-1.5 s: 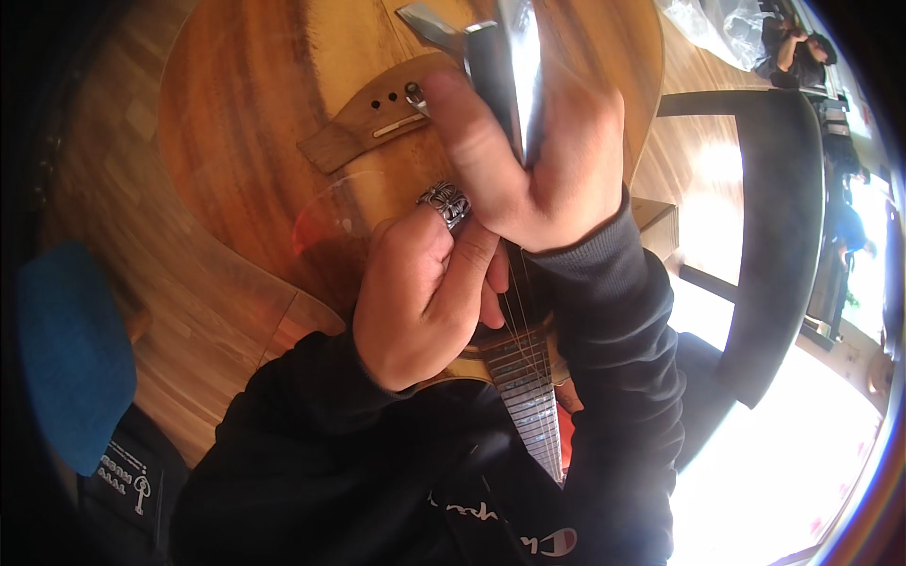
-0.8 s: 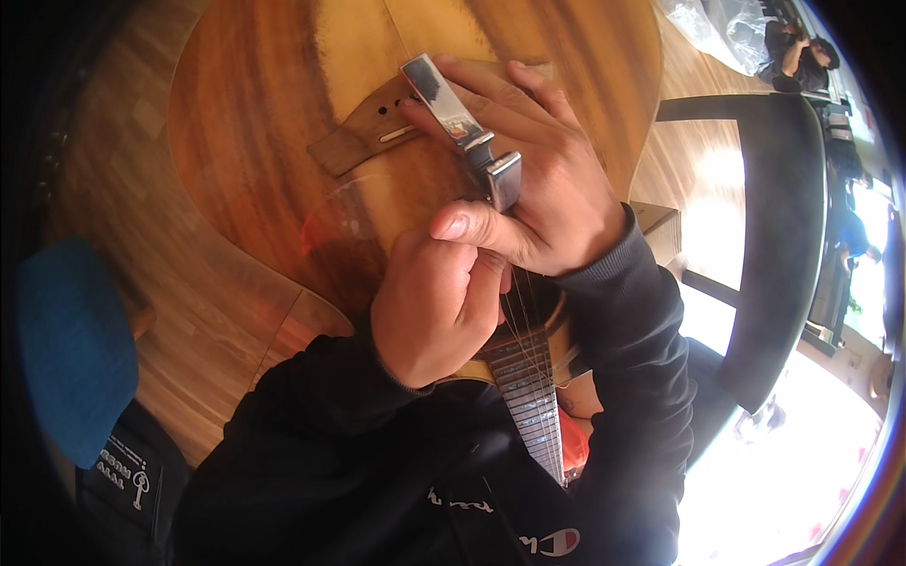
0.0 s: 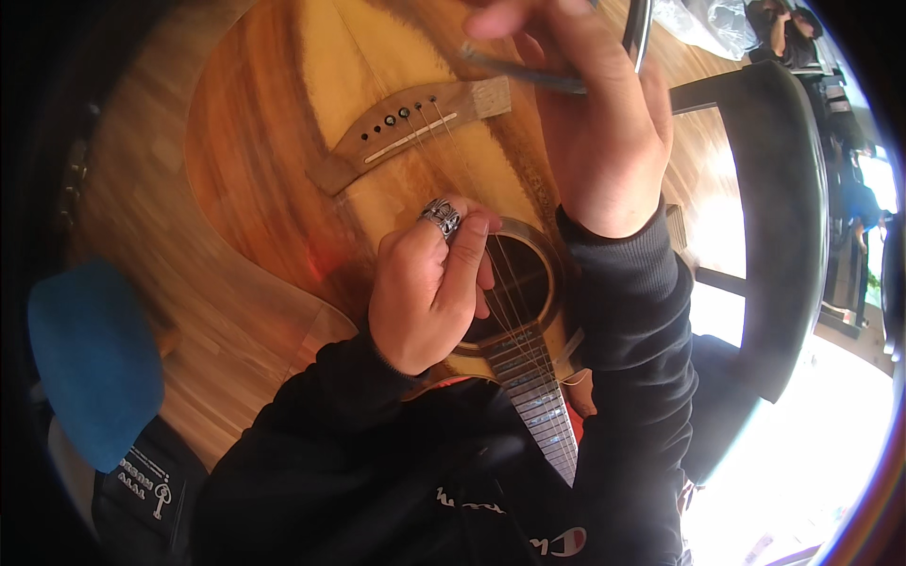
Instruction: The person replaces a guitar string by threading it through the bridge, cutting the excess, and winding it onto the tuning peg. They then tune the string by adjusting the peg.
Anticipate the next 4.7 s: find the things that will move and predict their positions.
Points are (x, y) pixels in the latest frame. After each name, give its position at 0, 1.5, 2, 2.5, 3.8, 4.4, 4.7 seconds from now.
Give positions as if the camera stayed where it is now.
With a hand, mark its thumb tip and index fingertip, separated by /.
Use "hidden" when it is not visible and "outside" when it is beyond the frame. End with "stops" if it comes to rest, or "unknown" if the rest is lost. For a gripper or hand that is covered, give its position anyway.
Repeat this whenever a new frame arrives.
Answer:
wooden acoustic guitar: (460, 241) (492, 256) (496, 259) (484, 255) (494, 285) stops
metal string cutter: (587, 71) (823, 321) (833, 337) (813, 313) hidden hidden hidden
loose guitar string: (494, 297) (580, 374) (570, 360) (525, 362) (641, 484) (695, 369) (689, 333)
left hand: (480, 217)/(491, 237) (445, 184)/(457, 190) (437, 174)/(443, 174) (426, 160)/(436, 165) unknown
right hand: outside (820, 315)/(816, 319) (830, 326)/(819, 322) (809, 320)/(817, 309) (637, 509)/(640, 505) (654, 473)/(648, 468) (649, 478)/(645, 472)

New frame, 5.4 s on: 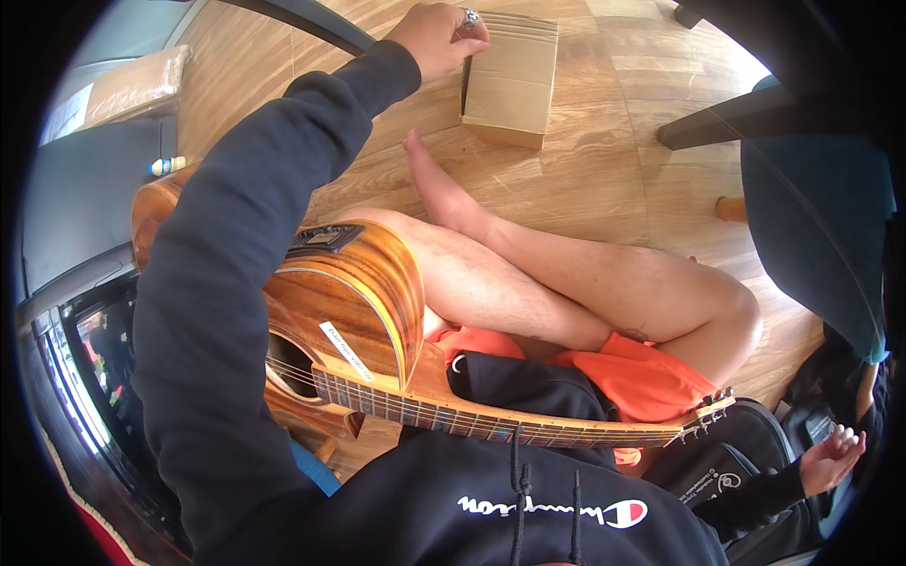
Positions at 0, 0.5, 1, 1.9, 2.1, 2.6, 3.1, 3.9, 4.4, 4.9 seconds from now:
loose guitar string: (715, 113) (796, 109) (817, 166) (787, 99) (790, 270) hidden hidden (852, 136) (817, 133) (812, 123)
left hand: (482, 43)/(480, 38) (467, 59)/(469, 58) (461, 61)/(455, 54) (477, 39)/(467, 34) (463, 45)/(456, 42) (472, 46)/(461, 39) (471, 40)/(469, 30) (486, 28)/(479, 20) (497, 28)/(481, 9) (489, 61)/(464, 33)
right hand: (846, 437)/(839, 425) (849, 442)/(844, 428) (852, 436)/(848, 421) (852, 407)/(849, 391) (853, 406)/(850, 390) (857, 405)/(856, 388) (864, 425)/(865, 404) unknown

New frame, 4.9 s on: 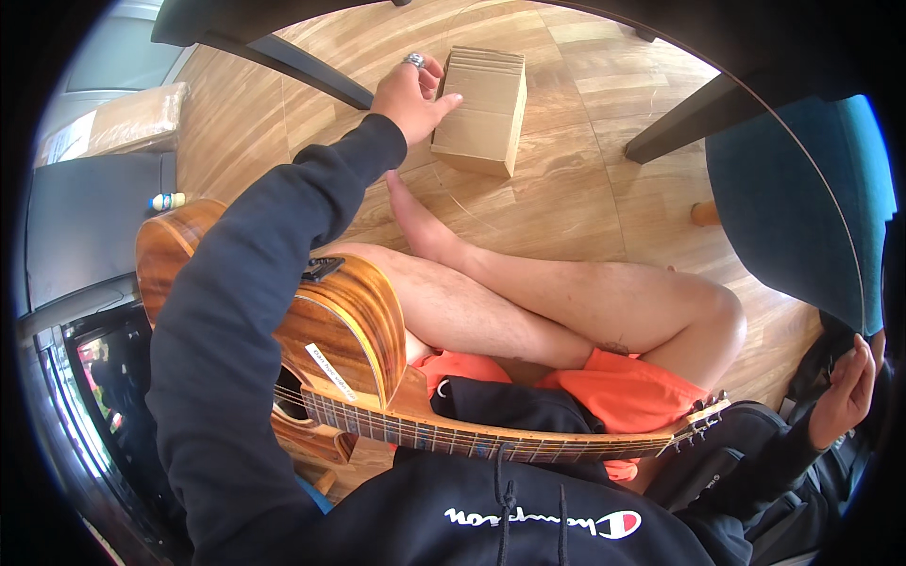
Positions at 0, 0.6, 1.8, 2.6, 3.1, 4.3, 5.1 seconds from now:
wooden acoustic guitar: (311, 374) (311, 374) (311, 374) (311, 374) (311, 374) (293, 360) (272, 336)
loose guitar string: (764, 106) (708, 118) (626, 194) hidden hidden hidden hidden
left hand: (458, 98)/(434, 72) (453, 64)/(434, 40) (457, 48)/(450, 47) (396, 62)/(406, 31) outside (261, 368)/(261, 357) (269, 419)/(268, 393)
right hand: (858, 353)/(858, 333) (826, 330)/(825, 316) (745, 286)/(746, 280) (770, 310)/(772, 299) (728, 372)/(726, 350) (648, 409)/(659, 379) (775, 376)/(778, 360)

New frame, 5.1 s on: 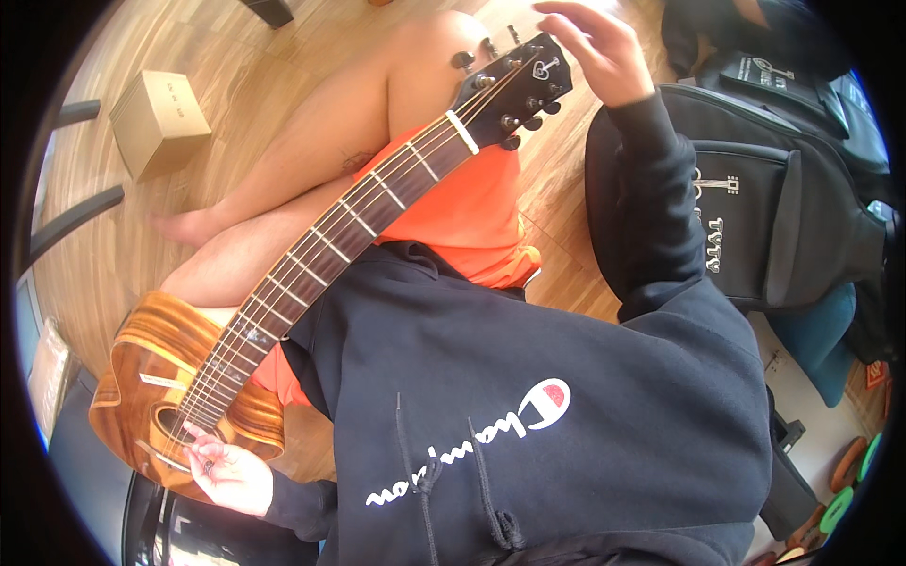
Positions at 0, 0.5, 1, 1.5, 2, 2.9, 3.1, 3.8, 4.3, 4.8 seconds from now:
wooden acoustic guitar: (191, 403) (184, 391) (175, 396) (180, 395) (187, 397) (211, 381) (206, 393) (182, 450) (182, 463) (200, 426)
left hand: (196, 457)/(185, 440) (181, 443)/(172, 429) (168, 425)/(158, 417) (182, 316)/(169, 317) (185, 311)/(168, 317) (457, 286)/(463, 267) (451, 298)/(445, 280) (435, 387)/(378, 364) (358, 348)/(306, 320) (387, 325)/(341, 303)
right hand: (557, 24)/(549, 12) (520, 48)/(524, 52) (538, 158)/(544, 165) (536, 151)/(520, 131) (551, 164)/(531, 160) (542, 145)/(544, 167) (540, 151)/(559, 167) (702, 167)/(658, 133) (585, 62)/(551, 52) (614, 121)/(590, 109)

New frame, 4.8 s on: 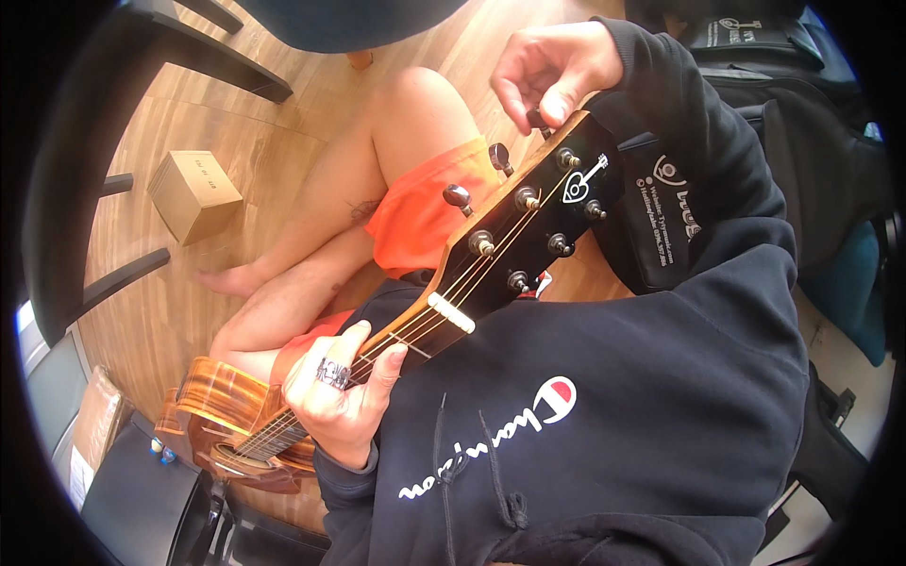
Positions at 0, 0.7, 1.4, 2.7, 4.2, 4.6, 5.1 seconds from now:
left hand: (398, 341)/(359, 326) (402, 333)/(369, 322) (400, 327)/(374, 314) (408, 330)/(376, 313) (390, 314)/(354, 295) (384, 335)/(368, 329) (379, 328)/(365, 329)
right hand: (544, 128)/(535, 124) (503, 127)/(502, 126) (521, 95)/(522, 113) (507, 116)/(540, 118) (489, 93)/(475, 84) (510, 63)/(494, 47) (499, 62)/(483, 49)

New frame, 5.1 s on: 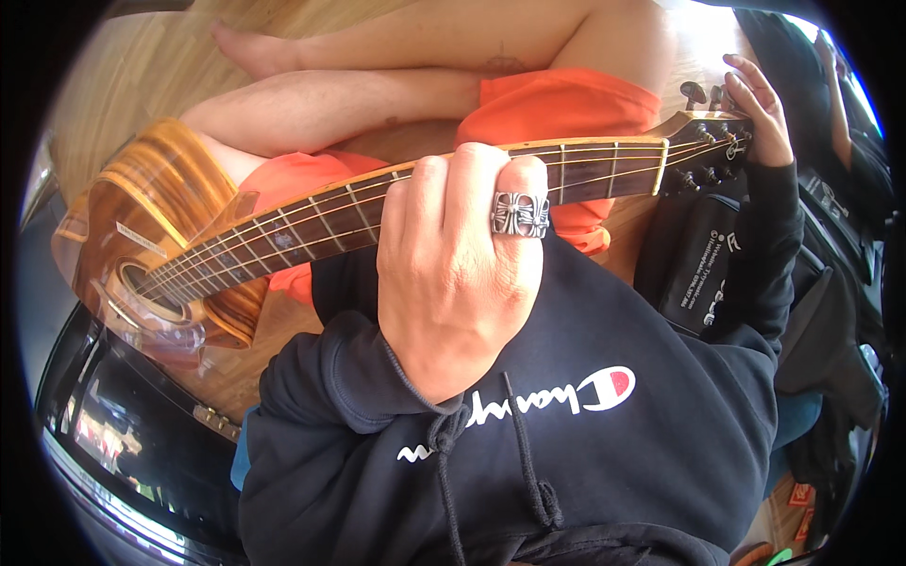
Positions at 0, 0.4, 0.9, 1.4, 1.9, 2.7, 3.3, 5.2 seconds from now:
wooden acoustic guitar: (156, 266) (167, 251) (184, 240) (202, 223) (210, 205) (213, 482) outside (203, 226)
left hand: (517, 198)/(522, 188) (648, 188)/(613, 169) (708, 196)/(688, 176) (649, 201)/(672, 170) (666, 185)/(662, 187) (662, 319)/(679, 321) (662, 343)/(684, 343) (688, 134)/(672, 95)
right hand: (730, 79)/(720, 57) (729, 79)/(717, 62) (733, 82)/(715, 64) (731, 83)/(702, 63) (746, 90)/(719, 90) (791, 233)/(773, 225) (784, 282)/(771, 247) (671, 51)/(656, 43)

